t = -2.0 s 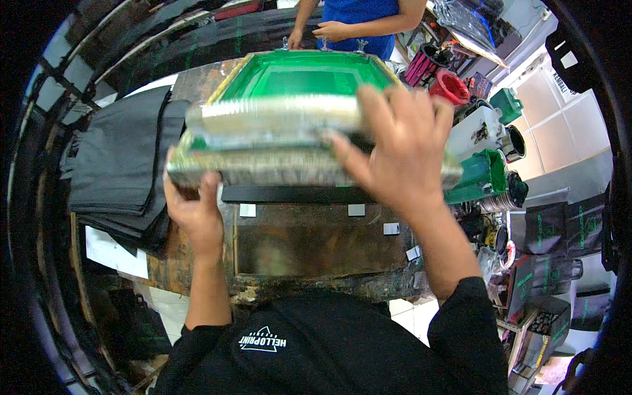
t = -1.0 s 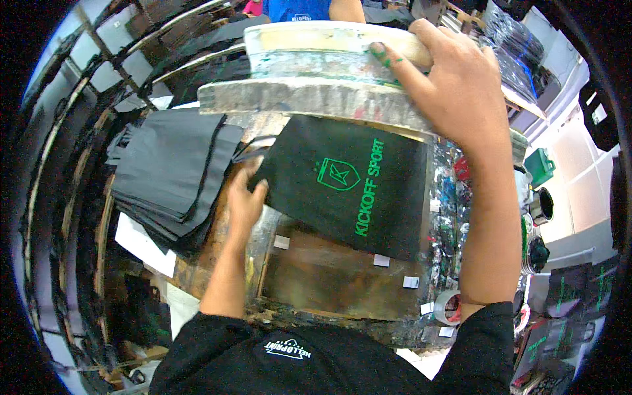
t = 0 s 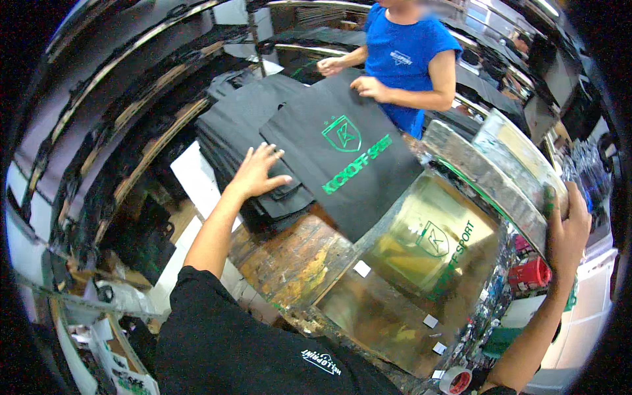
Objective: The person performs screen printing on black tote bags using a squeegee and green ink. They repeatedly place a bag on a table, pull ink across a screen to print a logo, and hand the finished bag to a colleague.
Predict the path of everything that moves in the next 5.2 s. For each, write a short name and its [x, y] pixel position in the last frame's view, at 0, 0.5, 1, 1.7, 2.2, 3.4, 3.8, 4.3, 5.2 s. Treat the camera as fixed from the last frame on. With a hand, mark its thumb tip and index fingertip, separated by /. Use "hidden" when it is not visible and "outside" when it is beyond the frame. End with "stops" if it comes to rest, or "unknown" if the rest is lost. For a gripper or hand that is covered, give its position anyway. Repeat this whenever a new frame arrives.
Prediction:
wooden squeegee: [518, 163] [518, 158] [520, 180] [522, 175] [520, 172] hidden [521, 163] [428, 277] [430, 250]
green-inked screen printing frame: [484, 188] [488, 182] [482, 204] [488, 194] [487, 194] [483, 178] [480, 175] [434, 242] [429, 245]
black tote bag: [242, 123] [279, 153] [277, 126] [293, 122] [408, 225] [421, 247] [371, 186] stops
left hand: [288, 179]/[279, 150] [283, 186]/[280, 166] [268, 176]/[261, 164] [309, 164]/[303, 165] [408, 312]/[421, 279] [421, 349]/[434, 307] [423, 263]/[411, 206] [358, 284]/[350, 242] [349, 293]/[340, 247]
right hand: [557, 198]/[573, 183] [547, 191]/[563, 184] [535, 191]/[549, 192] [537, 186]/[552, 183] [535, 186]/[551, 184] [551, 174]/[555, 195] [542, 188]/[556, 191] [445, 306]/[461, 285] [448, 278]/[457, 263]

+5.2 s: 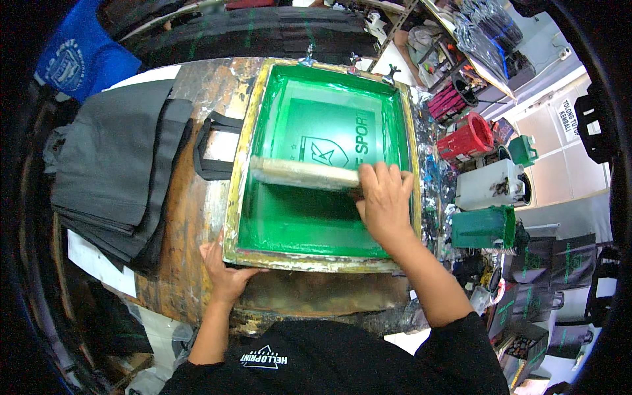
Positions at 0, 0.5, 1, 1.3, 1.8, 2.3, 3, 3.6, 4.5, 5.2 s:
wooden squeegee: [321, 176] [325, 81] [329, 67] [326, 70] [327, 88] [324, 158] [319, 228] [321, 250] [428, 71] [397, 20]
green-inked screen printing frame: [324, 163] [323, 169] [327, 167] [327, 167] [327, 167] [327, 167] [327, 167] [328, 170] [358, 112] [348, 83]
black tote bag: [215, 146] [215, 146] [215, 146] [215, 146] [215, 146] [215, 146] [215, 146] [215, 146] [215, 146] [330, 163]
left hand: [266, 269]/[224, 230] [264, 272]/[222, 235] [261, 226]/[224, 173] [317, 76]/[296, 50] [319, 87]/[290, 78] [313, 162]/[281, 152] [306, 244]/[276, 218] [251, 263]/[225, 235] [246, 204]/[203, 172] [243, 190]/[228, 172]
right hand: [363, 195]/[363, 175] [355, 102]/[358, 74] [360, 87]/[363, 64] [355, 87]/[357, 64] [356, 105]/[359, 82] [367, 164]/[363, 154] [358, 242]/[358, 225] [355, 265]/[347, 248] [464, 56]/[480, 77] [452, 25]/[471, 39]

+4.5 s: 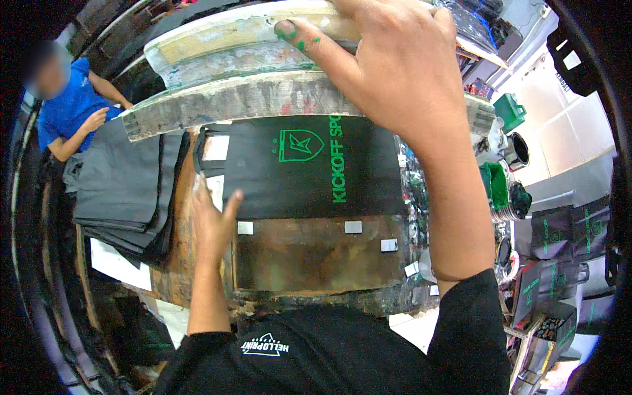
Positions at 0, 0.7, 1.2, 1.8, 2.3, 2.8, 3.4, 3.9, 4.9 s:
wooden squeegee: [281, 44] [267, 20] [261, 15] [265, 13] [265, 16] [276, 21] [273, 29] [253, 23] [261, 29]
green-inked screen printing frame: [301, 97] [292, 76] [284, 66] [281, 66] [274, 65] [302, 82] [309, 79] [328, 62] [288, 63]
black tote bag: [311, 166] [305, 154] [184, 157] [102, 62] [102, 62] [102, 62] hidden hidden hidden
black tote bag: [118, 176] [118, 176] [118, 176] [118, 176] [122, 178] [115, 165] [241, 158] [310, 152] [304, 155]
left hand: [235, 195]/[197, 174] [232, 184]/[220, 172] [101, 164]/[98, 151] [118, 206]/[100, 200] [152, 213]/[131, 197] [130, 204]/[127, 201] [306, 225]/[299, 185] [374, 247]/[369, 195] [360, 254]/[343, 206]
right hand: [287, 22]/[350, 27] [298, 2]/[347, 1] [310, 4]/outside [329, 4]/outside [320, 10]/outside [286, 22]/[332, 6] [288, 16]/[323, 2] outside outside/[357, 12]

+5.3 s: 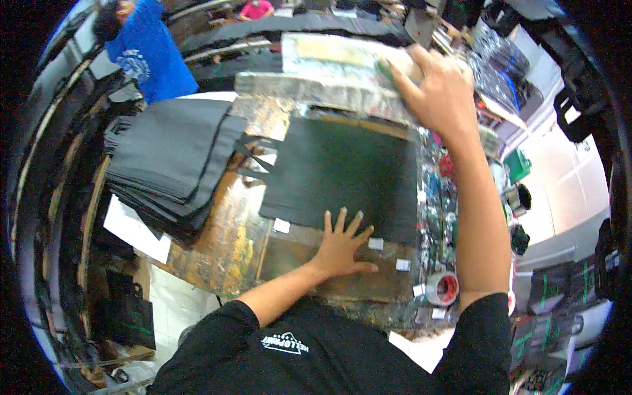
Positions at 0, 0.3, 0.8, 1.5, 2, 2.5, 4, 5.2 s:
wooden squeegee: [355, 59] [357, 94] [347, 194] [341, 179] [352, 115] [350, 114] [348, 161] [339, 233]
green-inked screen printing frame: [351, 99] [359, 133] [348, 172] [346, 188] [343, 190] [346, 184] stops
black tote bag: [344, 178] [258, 154] stops
left hand: [374, 267]/[370, 226] [293, 173]/[260, 133] [291, 241]/[262, 210] [285, 255]/[257, 220] [284, 256]/[255, 222] [333, 133]/[321, 101] [341, 164]/[318, 152] [275, 250]/[257, 226]
right hand: [391, 69]/[413, 59] [388, 110]/[411, 93] [378, 219]/[382, 192] [372, 194]/[369, 178] [374, 129]/[374, 108] [378, 124]/[378, 112] [374, 175]/[374, 156] [362, 252]/[360, 233]

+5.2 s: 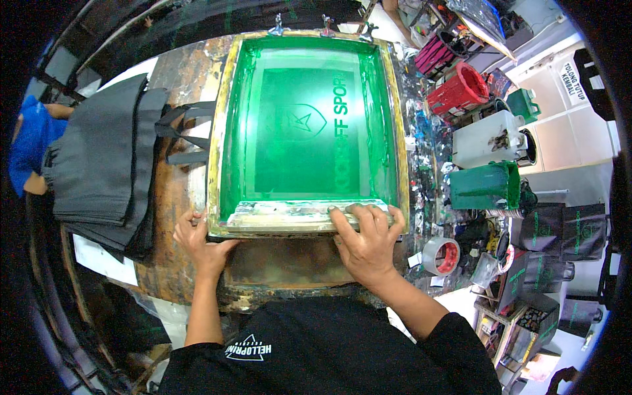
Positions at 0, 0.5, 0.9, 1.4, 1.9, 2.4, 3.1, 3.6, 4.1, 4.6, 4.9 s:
wooden squeegee: [306, 214] [293, 109] outside outside outside outside outside outside outside outside outside
green-inked screen printing frame: [309, 133] [305, 118] [312, 36] [323, 31] [281, 32] [286, 32] [274, 19] [283, 25] [290, 19] [308, 23] [330, 15]
black tote bag: [186, 133] [186, 133] [306, 130] [312, 131] [186, 156] hidden hidden hidden hidden hidden hidden
black tote bag: [99, 153] [99, 153] [99, 153] [99, 153] [99, 153] [99, 153] [97, 158] [97, 147] [143, 141] [216, 134] [277, 122]
left hand: [239, 238]/[211, 217] [176, 191]/[130, 161] [230, 192]/[200, 180] [221, 170]/[204, 159] [81, 151]/[79, 133] [82, 182]/[69, 185] [138, 189]/[118, 188] [125, 189]/[124, 194] [227, 170]/[225, 164] [286, 236]/[266, 184] [331, 231]/[322, 173]
right hand: [340, 232]/[334, 212] [356, 130]/[390, 72] outside outside outside outside outside outside outside outside outside

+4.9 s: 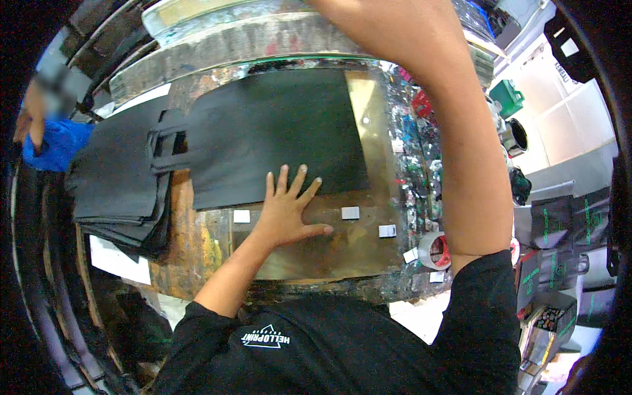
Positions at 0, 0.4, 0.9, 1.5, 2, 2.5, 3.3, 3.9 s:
wooden squeegee: [257, 12] [231, 21] [271, 22] [301, 167] [292, 186] [291, 96] [291, 66] [293, 70]
green-inked screen printing frame: [291, 44] [289, 49] [285, 72] [300, 140] [304, 144] [306, 151] [303, 140] [303, 140]
black tote bag: [276, 138] [309, 146] [195, 144] stops
left hand: [327, 232]/[317, 180] [361, 241]/[350, 190] [252, 170]/[219, 142] [258, 234]/[218, 204] [255, 241]/[216, 210] [255, 249]/[216, 218] [263, 97]/[240, 65] [284, 73]/[256, 71]
right hand: outside outside [297, 19]/[346, 13] [350, 187]/[344, 155] [336, 189]/[326, 179] [327, 101]/[318, 87] [327, 65]/[318, 52] [319, 78]/[321, 58]

